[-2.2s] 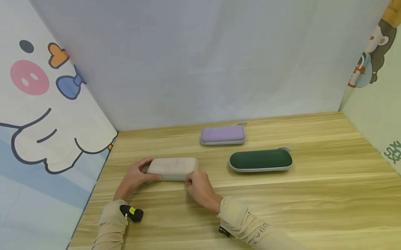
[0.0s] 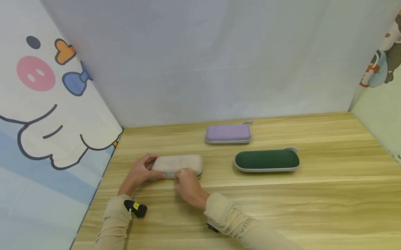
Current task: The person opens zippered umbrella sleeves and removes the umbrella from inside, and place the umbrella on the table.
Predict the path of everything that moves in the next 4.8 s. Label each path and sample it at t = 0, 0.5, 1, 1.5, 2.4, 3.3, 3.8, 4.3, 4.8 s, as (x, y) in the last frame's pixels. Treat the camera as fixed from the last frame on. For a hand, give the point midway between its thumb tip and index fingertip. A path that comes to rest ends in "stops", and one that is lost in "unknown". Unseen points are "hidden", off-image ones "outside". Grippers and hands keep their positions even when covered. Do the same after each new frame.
beige zippered umbrella case: (177, 166) (177, 166) (177, 165) (178, 166) (176, 174) (176, 184) (175, 184) (177, 182) (177, 180)
folded cream umbrella: hidden hidden hidden hidden (179, 163) (178, 167) (178, 166) (177, 159) (175, 146)
left hand: (163, 163) (163, 164) (163, 164) (167, 161) (160, 161) (157, 180) stops
right hand: (181, 180) (173, 180) (168, 178) (172, 164) (192, 154) (187, 165) (187, 163) (190, 156) (187, 144)

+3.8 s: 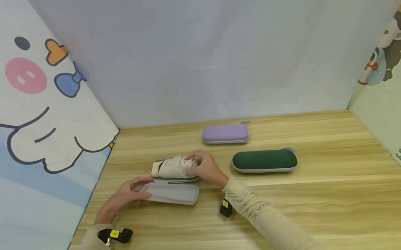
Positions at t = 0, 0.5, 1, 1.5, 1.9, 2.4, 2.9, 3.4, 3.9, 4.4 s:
folded cream umbrella: (175, 168) (174, 161) (171, 148) (173, 145) (174, 148) stops
left hand: (152, 182) (154, 181) (154, 181) (154, 182) (153, 183) (149, 182) (153, 145) (171, 128) (186, 122) (201, 123)
right hand: (184, 164) (187, 157) (183, 145) (183, 142) (182, 144) (188, 145) (213, 130) (236, 121) (250, 114) (253, 116)

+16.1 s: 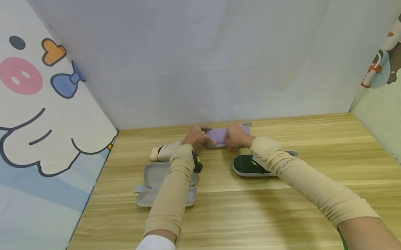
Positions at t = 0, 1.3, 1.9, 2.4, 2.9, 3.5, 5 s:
purple zippered umbrella case: (227, 136) (228, 137) (228, 136) (228, 136) (227, 135) (226, 134) (218, 135)
right hand: (225, 144) (219, 144) (218, 144) (221, 145) (224, 145) (227, 147) (231, 149)

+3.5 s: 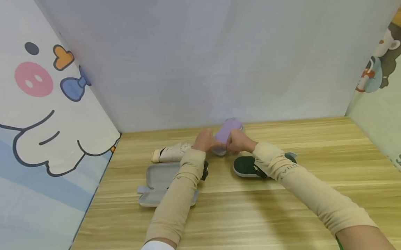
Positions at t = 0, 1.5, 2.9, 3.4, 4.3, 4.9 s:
purple zippered umbrella case: (227, 136) (218, 137) (216, 139) (217, 139) stops
left hand: (216, 143) (218, 140) (218, 143) (219, 141) (223, 143) (224, 143)
right hand: (227, 148) (231, 151) (231, 149) (235, 148) (240, 144) (241, 144)

